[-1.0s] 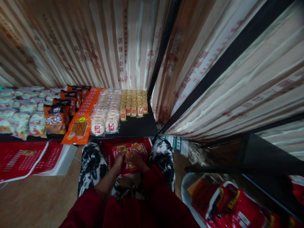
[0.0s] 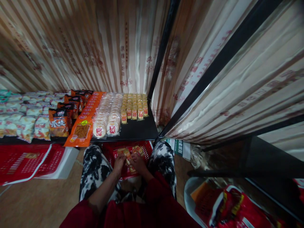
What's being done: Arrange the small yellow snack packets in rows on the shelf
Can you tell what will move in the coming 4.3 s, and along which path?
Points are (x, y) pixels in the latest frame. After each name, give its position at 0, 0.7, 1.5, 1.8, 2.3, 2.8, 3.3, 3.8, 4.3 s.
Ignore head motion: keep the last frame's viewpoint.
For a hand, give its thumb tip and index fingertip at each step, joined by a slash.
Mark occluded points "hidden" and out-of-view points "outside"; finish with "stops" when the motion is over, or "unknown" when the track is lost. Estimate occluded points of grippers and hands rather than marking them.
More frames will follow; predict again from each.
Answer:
small yellow snack packet: (127, 154) (128, 151) (130, 142) (131, 137) (133, 130) (133, 124) (133, 120) stops
right hand: (130, 160)/(129, 158) (131, 158)/(131, 155) (132, 147)/(133, 146) (133, 141)/(133, 137) (135, 135)/(134, 131) (135, 128)/(134, 125) (134, 123)/(134, 120) (133, 120)/(133, 118) (133, 120)/(134, 118)

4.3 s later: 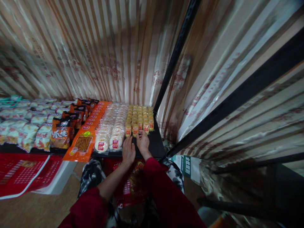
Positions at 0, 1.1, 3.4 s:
left hand: (132, 144)/(133, 136) (133, 144)/(133, 137) (137, 172)/(137, 172)

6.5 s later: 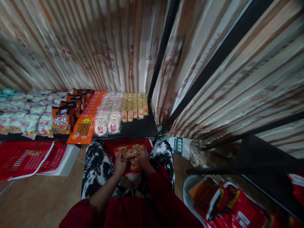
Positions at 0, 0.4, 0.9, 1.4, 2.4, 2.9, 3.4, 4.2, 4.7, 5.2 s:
small yellow snack packet: (131, 154) (131, 154) (130, 153) (131, 153) (135, 148) (136, 141) (138, 131) (139, 122) (138, 117) (137, 116)
left hand: (124, 156)/(126, 152) (124, 155)/(126, 152) (123, 153)/(124, 151) (125, 152)/(125, 153) (136, 155)/(135, 152) (138, 146)/(136, 144) (138, 137)/(137, 135) (136, 134)/(137, 126) (135, 131)/(136, 122) (135, 131)/(135, 121)
right hand: (138, 155)/(133, 151) (138, 156)/(133, 151) (137, 156)/(133, 150) (137, 154)/(135, 150) (137, 142)/(136, 136) (139, 135)/(139, 128) (139, 133)/(138, 130) (140, 124)/(139, 121) (140, 120)/(140, 117) (139, 118)/(138, 115)

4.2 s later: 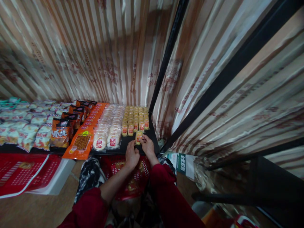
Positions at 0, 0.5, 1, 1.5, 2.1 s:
small yellow snack packet: (139, 137) (138, 132) (137, 130) stops
right hand: (140, 139)/(139, 136) (140, 134)/(140, 131) (139, 132)/(139, 129) (139, 135)/(138, 132) (138, 135)/(136, 134)

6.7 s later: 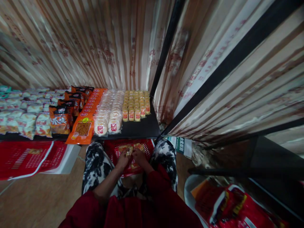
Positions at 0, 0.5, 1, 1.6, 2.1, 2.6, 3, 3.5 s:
small yellow snack packet: hidden (130, 152) (130, 155) (132, 157) (130, 159) (130, 154) (132, 150) (136, 144)

